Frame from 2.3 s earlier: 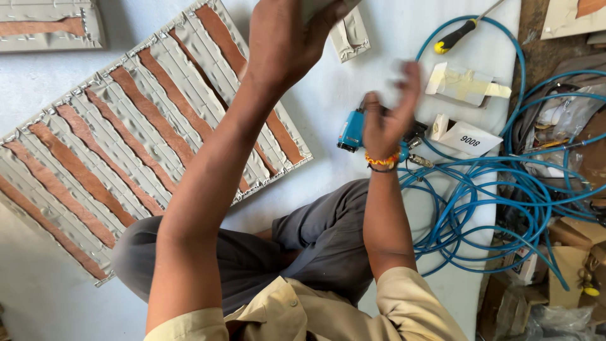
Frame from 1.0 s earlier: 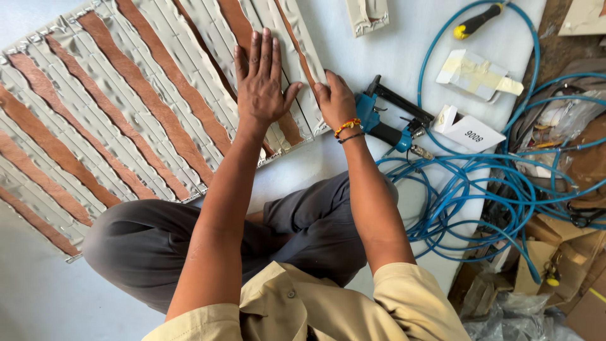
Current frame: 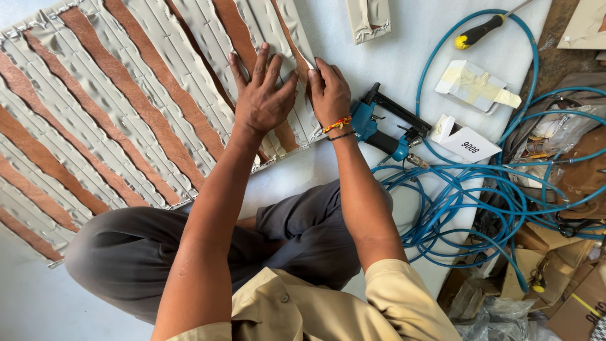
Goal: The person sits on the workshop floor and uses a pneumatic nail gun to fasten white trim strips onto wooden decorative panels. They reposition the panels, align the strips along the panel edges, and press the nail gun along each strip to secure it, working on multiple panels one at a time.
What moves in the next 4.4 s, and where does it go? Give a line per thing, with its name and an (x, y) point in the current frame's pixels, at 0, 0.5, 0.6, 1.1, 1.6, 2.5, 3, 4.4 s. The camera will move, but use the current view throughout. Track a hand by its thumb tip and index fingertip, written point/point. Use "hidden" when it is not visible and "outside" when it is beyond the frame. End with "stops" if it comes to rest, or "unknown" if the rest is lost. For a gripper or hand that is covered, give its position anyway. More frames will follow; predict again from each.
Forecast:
white wrapped trim strip: (294, 47) (293, 46) (291, 40) (301, 56) (308, 69) (309, 70) (310, 74) (301, 57)
left hand: (296, 92)/(296, 75) (296, 91)/(296, 70) (296, 91)/(295, 67) (295, 91)/(297, 66) (293, 91)/(294, 68) (297, 95)/(296, 71) (311, 87)/(312, 50) (320, 101)/(321, 67)
right hand: (312, 71)/(317, 59) (312, 71)/(317, 57) (312, 71)/(317, 56) (313, 72)/(318, 58) (312, 73)/(318, 58) (314, 76)/(320, 62) (316, 79)/(319, 60) (341, 95)/(345, 91)

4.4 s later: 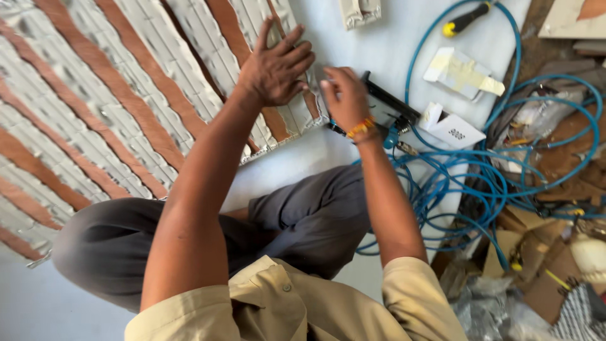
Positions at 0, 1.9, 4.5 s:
blue pneumatic nail gun: (381, 114) (335, 155) (374, 141)
white wrapped trim strip: (290, 43) (313, 96) (302, 94)
left hand: (310, 88)/(310, 53) (316, 85)/(317, 55) (285, 83)/(289, 67)
right hand: (331, 82)/(334, 78) (350, 170)/(340, 158) (297, 137)/(304, 123)

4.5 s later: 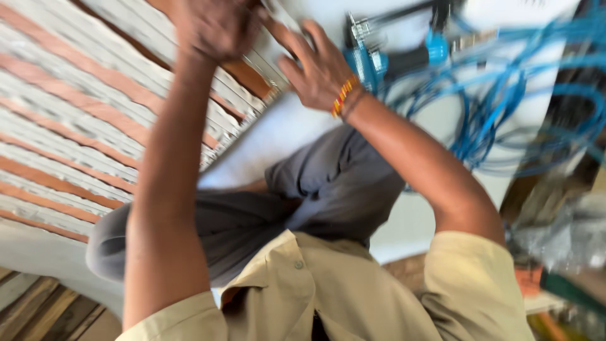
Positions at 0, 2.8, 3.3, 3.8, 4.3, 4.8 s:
blue pneumatic nail gun: (393, 52) (341, 81) (340, 80) (340, 80) (333, 64) (317, 56)
white wrapped trim strip: (276, 19) hidden (311, 13) (311, 17) (310, 8) (310, 4)
right hand: (292, 80)/(290, 61) (354, 105)/(364, 100) (351, 105)/(359, 101) (354, 104)/(363, 101) (346, 91)/(354, 89) (331, 82)/(341, 79)

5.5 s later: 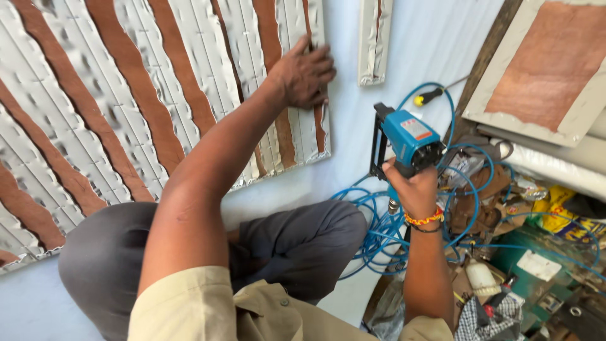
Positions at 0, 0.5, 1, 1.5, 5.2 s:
blue pneumatic nail gun: (405, 144) outside outside outside (317, 128)
white wrapped trim strip: (314, 52) (312, 100) (311, 100) (311, 102) hidden
left hand: (329, 99)/(328, 69) (318, 79)/(318, 62) (325, 85)/(332, 44) (327, 80)/(333, 48) unknown
right hand: (386, 166)/(390, 166) (318, 22)/(323, 23) (311, 7)/(314, 11) (310, 10)/(314, 13) (324, 148)/(325, 152)

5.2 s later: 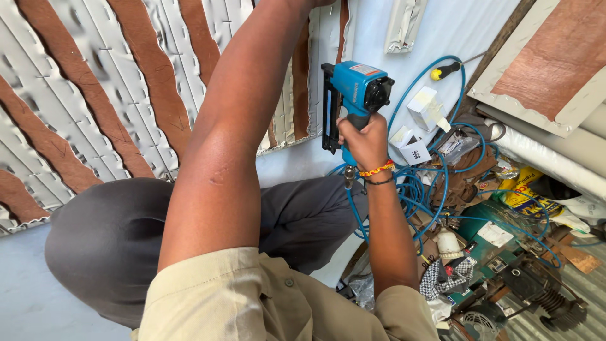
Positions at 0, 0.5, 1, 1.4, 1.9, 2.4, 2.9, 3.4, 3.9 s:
blue pneumatic nail gun: (354, 102) (347, 102) (390, 126) (380, 130) (388, 143) (422, 151) stops
white wrapped trim strip: (405, 24) (405, 24) (405, 24) (405, 24) (405, 24) outside (399, 7) (395, 12) (415, 9)
right hand: (341, 119)/(342, 124) (333, 119)/(337, 122) (369, 138)/(390, 125) (341, 130)/(362, 119) (349, 121)/(360, 118) outside (361, 38)/(376, 17) (357, 40)/(366, 20) (358, 37)/(382, 15)

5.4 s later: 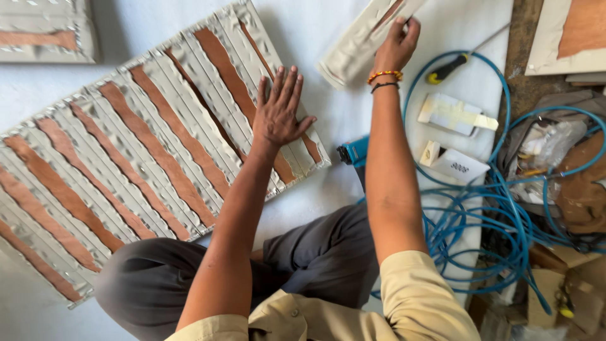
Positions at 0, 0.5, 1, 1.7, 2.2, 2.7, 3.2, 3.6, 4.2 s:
blue pneumatic nail gun: (356, 156) (356, 156) (372, 161) (404, 176) (410, 178) stops
white wrapped trim strip: (379, 30) (316, 80) (316, 100) (316, 100) (313, 91) (316, 90) (334, 112) (339, 122) (338, 124)
left hand: (315, 118)/(299, 75) (316, 120)/(311, 83) (317, 118)/(314, 84) (317, 116)/(315, 80) (265, 84)/(248, 55) (289, 97)/(284, 68) (344, 140)/(342, 98) (342, 141)/(343, 103) (339, 140)/(340, 106)
right hand: (400, 6)/(398, 8) (320, 66)/(322, 55) (357, 187)/(374, 176) (388, 196)/(402, 190) (343, 120)/(355, 104) (341, 122)/(346, 116) (346, 133)/(349, 128) stops

